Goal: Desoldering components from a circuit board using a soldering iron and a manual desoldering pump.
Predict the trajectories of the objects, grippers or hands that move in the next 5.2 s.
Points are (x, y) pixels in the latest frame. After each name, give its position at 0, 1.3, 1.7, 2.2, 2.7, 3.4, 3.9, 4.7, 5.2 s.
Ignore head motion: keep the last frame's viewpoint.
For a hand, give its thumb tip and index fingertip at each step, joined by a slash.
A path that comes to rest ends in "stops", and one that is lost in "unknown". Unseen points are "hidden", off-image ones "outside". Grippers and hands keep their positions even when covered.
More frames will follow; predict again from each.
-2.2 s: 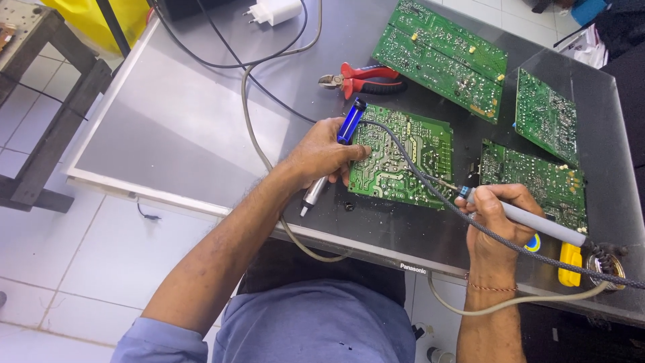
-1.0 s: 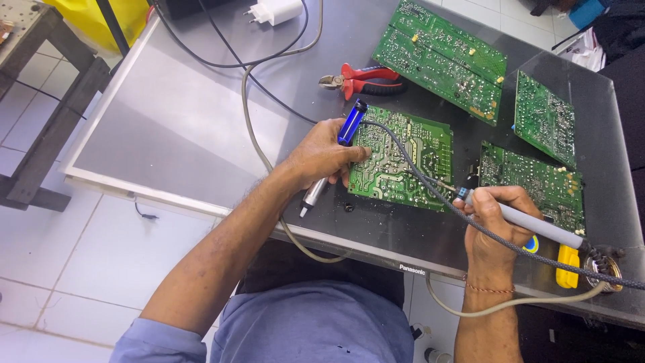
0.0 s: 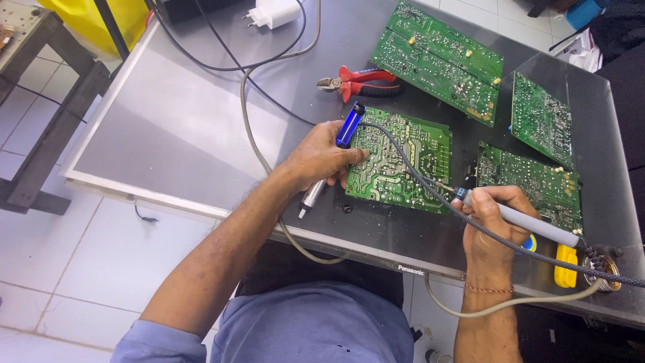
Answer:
grey soldering iron: (510, 215) (516, 215) (518, 217) (523, 218) (517, 220) (515, 221) (518, 218) (523, 233) (520, 233)
left hand: (369, 155)/(359, 145) (374, 154)/(361, 145) (372, 155)/(366, 141) (373, 156)/(363, 143) (371, 156)/(363, 141) (371, 157)/(364, 141) (373, 157)/(359, 145) (378, 153)/(374, 140) (375, 157)/(371, 143)
right hand: (478, 189)/(477, 196) (479, 192)/(479, 196) (480, 191)/(481, 196) (489, 193)/(492, 201) (485, 196)/(484, 202) (481, 198)/(480, 200) (482, 196)/(483, 200) (497, 207)/(494, 213) (494, 206)/(490, 208)

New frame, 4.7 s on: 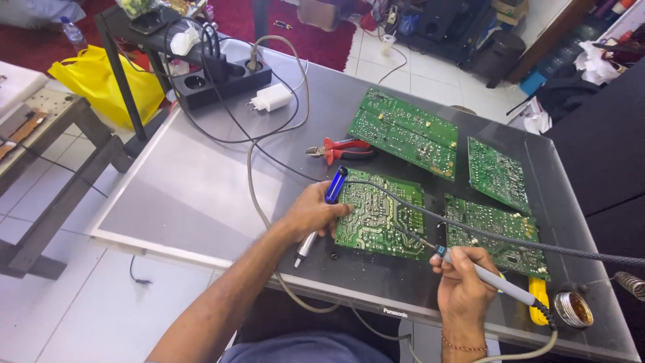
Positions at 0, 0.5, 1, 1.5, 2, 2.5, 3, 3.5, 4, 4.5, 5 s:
grey soldering iron: (481, 273) (478, 273) (492, 270) (481, 278) (475, 280) stops
left hand: (352, 210)/(348, 199) (349, 213)/(346, 202) (346, 214)/(339, 208) stops
right hand: (457, 251)/(455, 257) (453, 250)/(451, 252) (466, 249)/(463, 261) (454, 252)/(452, 260) (452, 255)/(450, 258) (446, 256)/(444, 260) stops

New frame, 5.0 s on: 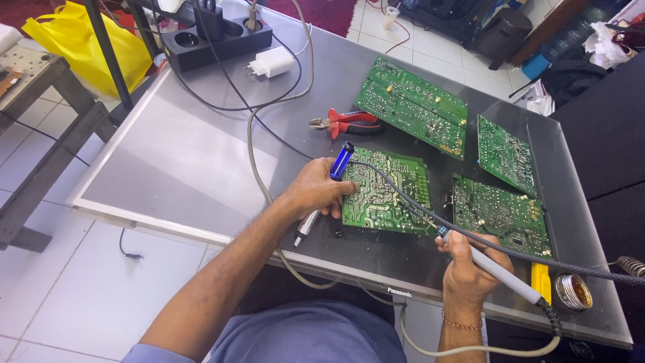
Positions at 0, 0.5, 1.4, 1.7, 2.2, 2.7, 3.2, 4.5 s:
grey soldering iron: (484, 261) (484, 261) (484, 261) (484, 261) (495, 248) (493, 223) (488, 259) (488, 255)
right hand: (455, 234)/(455, 237) (458, 234)/(457, 238) (458, 235)/(457, 235) (458, 235)/(458, 237) (460, 224)/(462, 227) (462, 208)/(464, 210) (461, 235)/(459, 235) (460, 232)/(461, 232)

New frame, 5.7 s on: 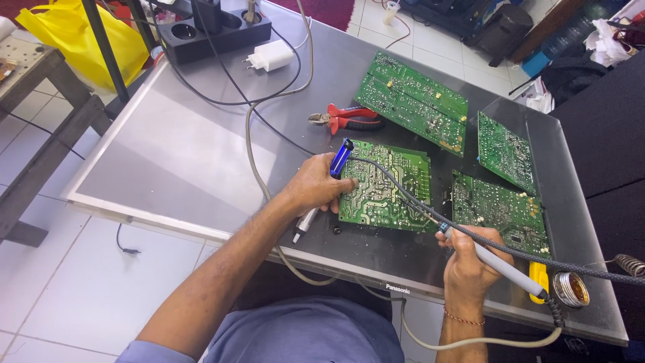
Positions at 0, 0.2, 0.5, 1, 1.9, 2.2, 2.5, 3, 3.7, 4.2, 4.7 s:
grey soldering iron: (485, 255) (485, 255) (483, 260) (488, 252) (484, 258) (485, 259) (484, 259) (486, 260) (487, 256) (493, 243) (496, 237)
right hand: (458, 232)/(456, 231) (459, 230)/(456, 230) (456, 233)/(456, 233) (460, 229)/(462, 231) (458, 231)/(455, 234) (457, 231)/(455, 234) (457, 233)/(456, 234) (459, 235)/(456, 233) (460, 233)/(461, 230) (461, 220)/(463, 222) (462, 214)/(464, 215)

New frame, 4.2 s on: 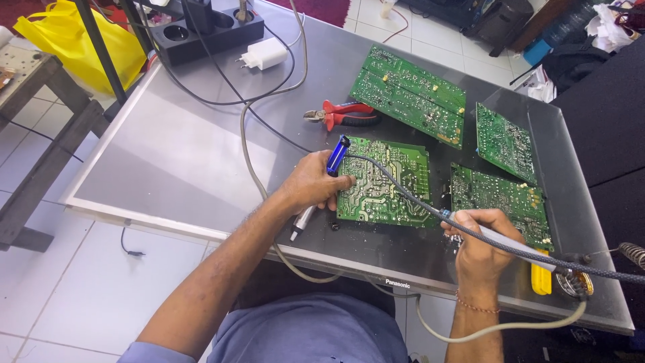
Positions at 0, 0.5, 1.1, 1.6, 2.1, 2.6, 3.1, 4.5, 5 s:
grey soldering iron: (492, 235) (495, 229) (498, 223) (496, 233) (493, 238) (489, 245) (494, 235) (501, 193) (497, 196)
right hand: (459, 213)/(461, 215) (460, 207)/(462, 208) (463, 202)/(467, 203) (460, 208)/(464, 212) (456, 213)/(463, 216) (454, 219)/(459, 221) (460, 214)/(463, 216) (463, 183)/(465, 185) (465, 186)/(464, 187)

